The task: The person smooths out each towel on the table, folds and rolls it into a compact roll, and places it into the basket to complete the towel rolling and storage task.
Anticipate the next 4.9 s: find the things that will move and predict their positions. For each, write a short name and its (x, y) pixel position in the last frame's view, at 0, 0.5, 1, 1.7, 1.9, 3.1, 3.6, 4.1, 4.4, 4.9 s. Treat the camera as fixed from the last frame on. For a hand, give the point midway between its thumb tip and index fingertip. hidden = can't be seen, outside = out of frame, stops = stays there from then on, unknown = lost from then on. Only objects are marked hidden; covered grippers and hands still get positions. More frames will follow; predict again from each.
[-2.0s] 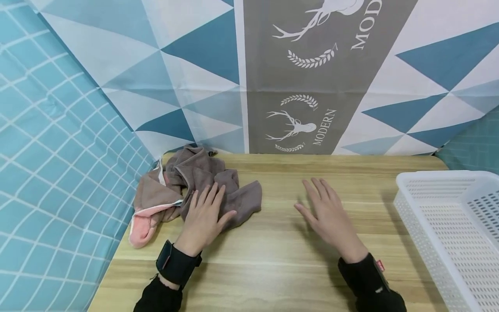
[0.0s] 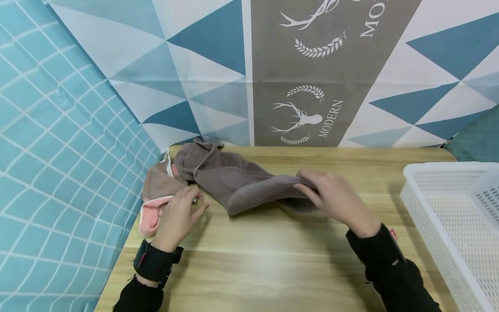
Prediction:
gray-brown towel: (238, 180) (260, 188) (263, 186) (266, 194) (270, 194) hidden (296, 267) (275, 241) stops
left hand: (199, 205) (213, 186) (229, 193) (237, 216) (231, 210) unknown
right hand: (295, 190) (346, 206) (283, 225) (327, 227) (357, 227) unknown

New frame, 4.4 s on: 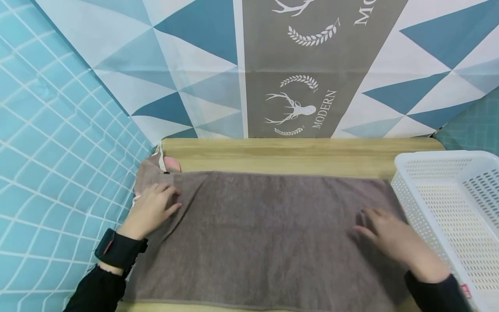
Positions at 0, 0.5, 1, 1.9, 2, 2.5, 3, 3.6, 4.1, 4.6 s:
gray-brown towel: (269, 238) (269, 238) (269, 238) (271, 227) (271, 228) (271, 228) (271, 229) (274, 219) (278, 212) (278, 198)
left hand: (173, 197) (174, 197) (147, 240) (145, 259) (144, 259) (125, 264) (128, 276) (108, 221) (106, 194) (112, 180)
right hand: (357, 219) (352, 221) (399, 253) (400, 257) (396, 262) (392, 274) (398, 290) unknown

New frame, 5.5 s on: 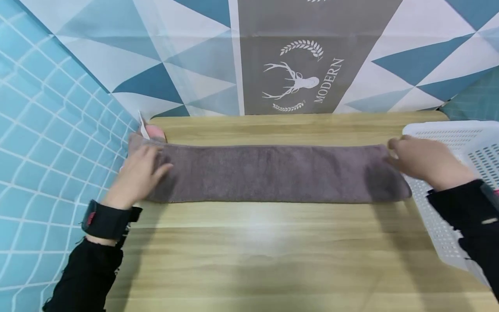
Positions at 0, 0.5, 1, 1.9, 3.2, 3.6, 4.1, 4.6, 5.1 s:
gray-brown towel: (273, 174) (270, 175) (269, 176) (282, 175) (289, 175) (297, 176) (301, 177) stops
left hand: (160, 157) (172, 181) (123, 199) (153, 193) (169, 199) (179, 192) (196, 195) stops
right hand: (389, 155) (340, 179) (336, 183) (180, 172) (180, 169) (170, 155) (189, 149) (193, 152) (189, 150)

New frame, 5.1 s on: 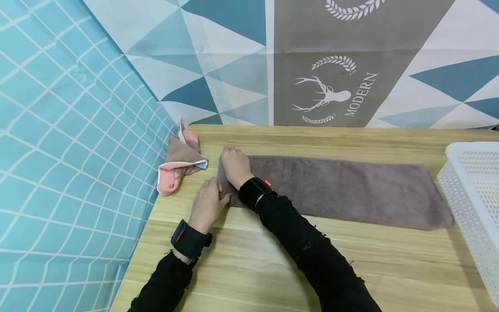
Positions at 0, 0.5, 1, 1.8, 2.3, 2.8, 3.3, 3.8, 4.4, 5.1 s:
left hand: (220, 195) (236, 192) (245, 192) (235, 190) (252, 192) (247, 192) (244, 194) (254, 194) (264, 194) (251, 192)
right hand: (220, 155) (228, 151) (241, 157) (230, 153) (249, 157) (239, 159) (237, 155) (252, 154) (262, 157) (258, 155)

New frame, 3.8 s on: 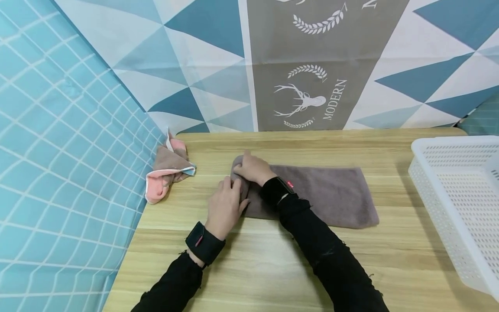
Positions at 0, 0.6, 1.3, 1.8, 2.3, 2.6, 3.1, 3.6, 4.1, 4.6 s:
gray-brown towel: (302, 191) (307, 189) (302, 187) (292, 184) (294, 179) (294, 180) (291, 176) (291, 181) (266, 195) (280, 195)
left hand: (239, 195) (248, 195) (236, 194) (236, 194) (264, 194) (262, 198) (262, 203) (247, 197) (241, 195) (261, 204)
right hand: (237, 158) (246, 161) (242, 159) (233, 162) (255, 158) (247, 157) (235, 166) (235, 161) (238, 160) (262, 168)

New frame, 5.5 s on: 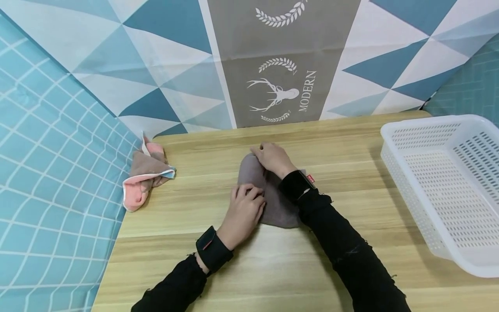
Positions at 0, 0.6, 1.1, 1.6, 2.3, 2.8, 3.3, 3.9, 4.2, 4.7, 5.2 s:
gray-brown towel: (263, 186) (259, 185) (260, 190) (259, 193) (252, 191) (252, 193) (251, 194) (252, 191) (252, 191) (276, 184) (324, 177)
left hand: (260, 205) (252, 202) (239, 194) (240, 197) (232, 185) (236, 200) (239, 202) (239, 196) (239, 197) (261, 190) (303, 181)
right hand: (251, 151) (250, 157) (257, 166) (267, 180) (266, 183) (269, 189) (255, 196) (256, 191) (256, 191) (284, 190) (330, 185)

